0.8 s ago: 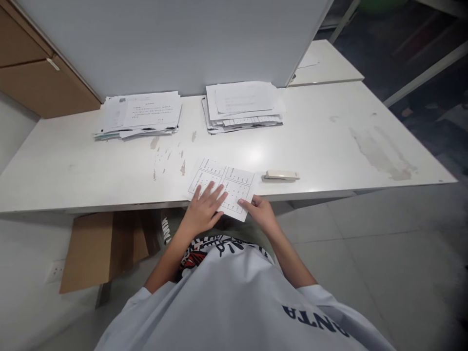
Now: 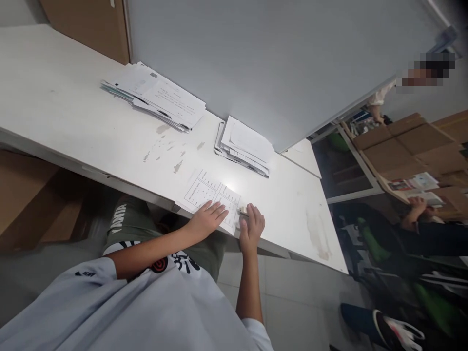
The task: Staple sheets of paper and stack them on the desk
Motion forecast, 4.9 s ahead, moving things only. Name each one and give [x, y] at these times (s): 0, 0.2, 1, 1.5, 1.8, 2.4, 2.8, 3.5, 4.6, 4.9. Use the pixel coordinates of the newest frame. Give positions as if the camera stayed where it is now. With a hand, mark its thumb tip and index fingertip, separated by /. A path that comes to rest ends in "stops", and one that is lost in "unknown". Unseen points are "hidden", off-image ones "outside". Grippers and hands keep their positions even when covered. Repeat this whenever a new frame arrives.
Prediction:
sheets printed with tables: [211, 199] [216, 198] [217, 194] [201, 218] [240, 196] [243, 144] [249, 141] stops
sheets with handwritten lines: [174, 100] [174, 100] [174, 100] [174, 100] [174, 100] [174, 100] [174, 105] [170, 100] [191, 185] [199, 187]
left hand: [218, 218]/[227, 212] [221, 220]/[232, 212] [223, 220]/[233, 211] [192, 245]/[208, 240] [190, 212]/[207, 218] [157, 133]/[151, 123] [159, 134]/[150, 123] [161, 135]/[151, 123] [182, 162]/[182, 163] [188, 168]/[189, 167]
right hand: [243, 220]/[247, 205] [240, 220]/[238, 208] [238, 219]/[240, 206] [238, 262]/[213, 235] [252, 202]/[254, 196] [259, 149]/[265, 142] [183, 129]/[186, 113] [194, 121]/[196, 126] [211, 218]/[203, 208] [219, 221]/[215, 208]

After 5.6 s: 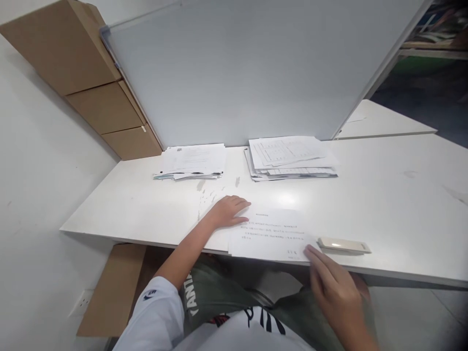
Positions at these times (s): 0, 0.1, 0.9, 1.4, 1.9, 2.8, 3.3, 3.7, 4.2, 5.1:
cream stapler: [344, 246] [344, 246] [344, 246] [344, 246] [344, 246] [344, 246] [344, 246] [342, 234] [343, 235] hidden
sheets with handwritten lines: [271, 234] [268, 235] [274, 236] [277, 239] [280, 221] [288, 225] [286, 229] [290, 228] [286, 228] [313, 135]
left hand: [248, 220]/[251, 207] [248, 219]/[251, 206] [246, 206]/[246, 200] [245, 203]/[246, 201] [243, 199]/[244, 198] [286, 256]/[285, 230] [280, 245]/[278, 229] [284, 236]/[288, 220] [306, 259]/[316, 234] [297, 123]/[298, 107]
right hand: [315, 267]/[305, 247] [314, 269]/[303, 250] [337, 271]/[325, 251] [343, 273]/[331, 254] [332, 263]/[323, 247] [346, 265]/[332, 251] [352, 266]/[332, 256] [351, 227]/[340, 210] [307, 209]/[311, 196] [324, 208]/[323, 199]

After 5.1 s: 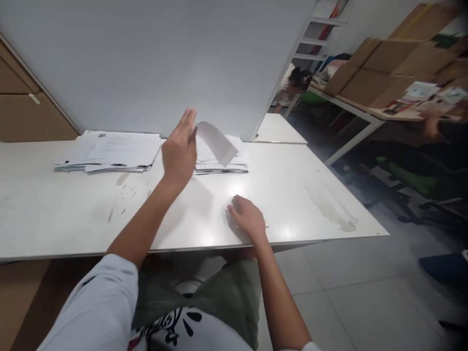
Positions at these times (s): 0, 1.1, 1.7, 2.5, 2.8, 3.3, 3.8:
sheet with printed text: [117, 149] [117, 149] [115, 160] [104, 163] [107, 162] [107, 154] [91, 160]
left hand: [194, 129]/[199, 114] [215, 153]/[214, 153] [140, 167]/[126, 157] [129, 182]/[137, 166] [129, 178]/[127, 165] [128, 169]/[117, 156] [116, 176]/[119, 168]
right hand: [231, 206]/[234, 198] [228, 206]/[229, 202] [231, 208]/[233, 207] stops

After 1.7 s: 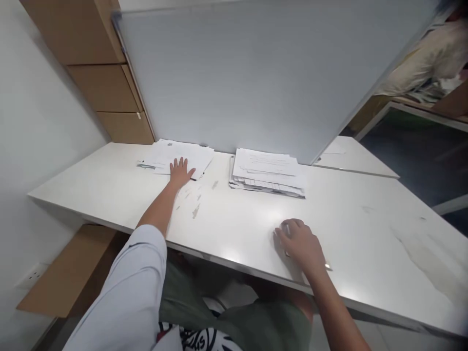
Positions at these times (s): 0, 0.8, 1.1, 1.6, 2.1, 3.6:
sheet with printed text: [183, 159] [177, 160] [178, 160] [177, 153] [171, 157] [220, 211]
left hand: [195, 168]/[186, 158] [185, 179]/[193, 167] [185, 176]/[185, 165] [185, 169]/[179, 157] [178, 173]/[181, 167] [193, 231]/[199, 208]
right hand: [281, 228]/[283, 227] [281, 228]/[281, 229] [280, 228]/[281, 228] [280, 228]/[281, 228] [280, 227]/[281, 227] [245, 241]/[242, 221]

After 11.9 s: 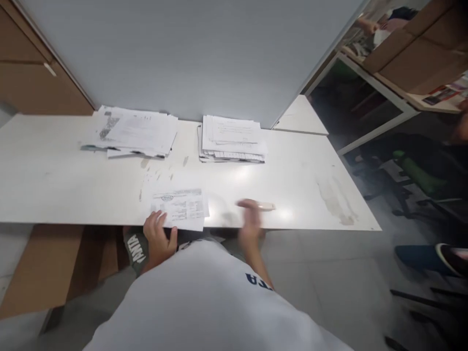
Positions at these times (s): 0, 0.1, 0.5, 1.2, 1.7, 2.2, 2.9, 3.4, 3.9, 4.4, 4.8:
cream stapler: [260, 206] [260, 206] [260, 206] [260, 206] [260, 206] [260, 206] [260, 206] [260, 206] [253, 204] [247, 202] [243, 202]
small printed forms: [180, 209] [179, 206] [191, 211] [191, 211] [192, 212] [191, 210] [192, 209] [197, 209] [205, 204] [208, 203] [204, 204]
left hand: [173, 222]/[166, 207] [183, 227]/[181, 211] [179, 228]/[178, 211] [172, 213]/[167, 201] [167, 212]/[167, 203] [166, 210]/[167, 202] [161, 210]/[167, 202] [188, 220]/[196, 214] [221, 216]/[233, 211] stops

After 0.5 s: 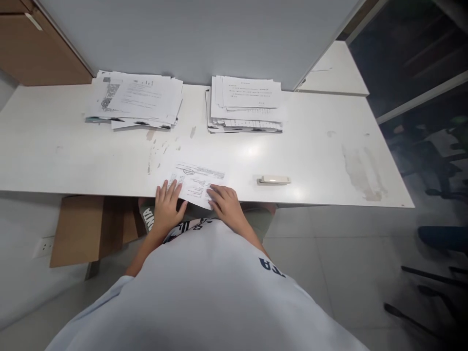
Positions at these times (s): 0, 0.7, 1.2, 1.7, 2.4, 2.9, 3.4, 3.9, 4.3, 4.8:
cream stapler: [273, 180] [273, 180] [273, 180] [273, 180] [273, 180] [273, 180] [261, 177] [255, 175] [251, 175] [246, 177]
small printed forms: [196, 185] [196, 185] [197, 186] [196, 184] [197, 183] [201, 182] [210, 178] [213, 177] [209, 178] [209, 177]
left hand: [185, 201]/[183, 185] [177, 187]/[171, 175] [171, 185]/[172, 177] [170, 184]/[171, 176] [166, 184]/[171, 177] [193, 194]/[201, 187] [226, 190]/[239, 185] [229, 191]/[242, 187] [225, 193]/[240, 188] [210, 189]/[234, 184]
right hand: [210, 202]/[206, 192] [208, 209]/[211, 189] [209, 211]/[210, 192] [208, 209]/[211, 189] [217, 203]/[214, 188] [228, 200]/[229, 183] [260, 182]/[257, 173] [257, 181]/[251, 178] [252, 181]/[247, 180] [250, 186]/[243, 181]

